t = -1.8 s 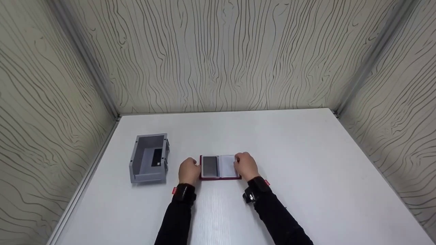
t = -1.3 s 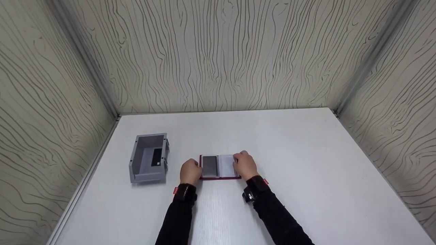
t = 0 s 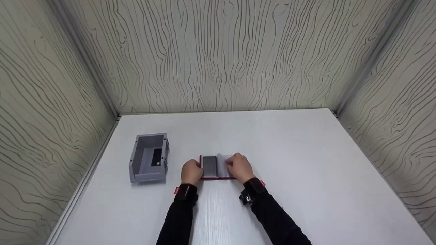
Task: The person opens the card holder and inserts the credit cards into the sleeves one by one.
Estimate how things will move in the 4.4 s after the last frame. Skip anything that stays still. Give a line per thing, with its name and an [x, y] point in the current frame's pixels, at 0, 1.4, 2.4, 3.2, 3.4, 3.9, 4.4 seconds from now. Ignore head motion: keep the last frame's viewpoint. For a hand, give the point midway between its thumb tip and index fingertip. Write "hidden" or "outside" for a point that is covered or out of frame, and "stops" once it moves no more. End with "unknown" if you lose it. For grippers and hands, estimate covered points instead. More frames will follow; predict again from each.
right hand: [233, 170] [238, 166] [237, 167] [228, 169] [226, 169] [224, 172] [223, 175]

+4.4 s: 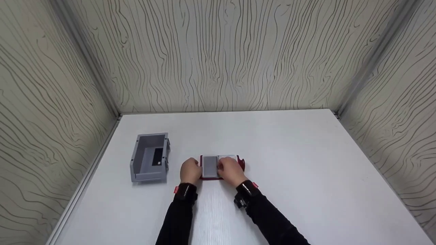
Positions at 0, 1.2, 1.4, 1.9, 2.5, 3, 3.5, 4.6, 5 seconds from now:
black credit card: [157, 157] [157, 157] [157, 157] [157, 157] [158, 153] [158, 152] [159, 150] [170, 135] [190, 141]
left hand: [204, 172] [160, 155] [158, 159] [161, 166] [162, 167] [161, 166] [161, 161] [169, 144] [188, 151]
right hand: [224, 175] [223, 175] [223, 175] [224, 175] [224, 175] [224, 175] [224, 175] [225, 169] [225, 165]

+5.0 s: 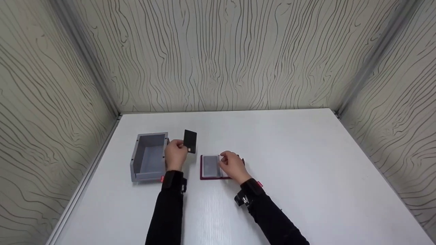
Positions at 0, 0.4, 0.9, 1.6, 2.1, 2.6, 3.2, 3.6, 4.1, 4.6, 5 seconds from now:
black credit card: [190, 141] [204, 150] [215, 157] [219, 157] [226, 154] [227, 157] [225, 162] [222, 164] [217, 165] [212, 165] [211, 166]
left hand: [189, 151] [203, 159] [215, 166] [218, 166] [209, 164] [207, 170] stops
right hand: [225, 165] [226, 164] [228, 163] [231, 161] [236, 158] [238, 161] [236, 165] [233, 167] [228, 168] [225, 171] [225, 170]

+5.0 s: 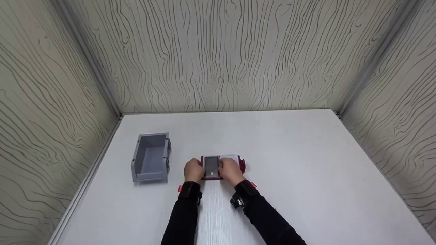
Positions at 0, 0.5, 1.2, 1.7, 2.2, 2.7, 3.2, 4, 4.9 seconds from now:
red card holder: [219, 167] [221, 168] [221, 168] [222, 168] [222, 168] [222, 167] [227, 166] [232, 166] [232, 166]
left hand: [208, 173] [208, 173] [207, 173] [207, 173] [206, 173] [208, 169] [220, 164] [232, 174] [232, 177]
right hand: [225, 171] [234, 164] [247, 163] [252, 167] [254, 168] [254, 169] [254, 169] [254, 169] [248, 167]

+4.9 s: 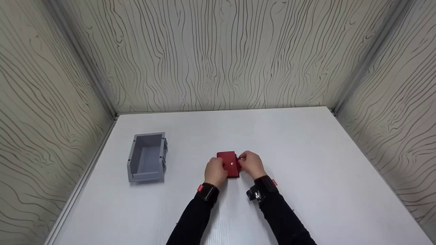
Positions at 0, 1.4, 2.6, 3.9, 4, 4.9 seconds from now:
right hand: [245, 165] [238, 170] stops

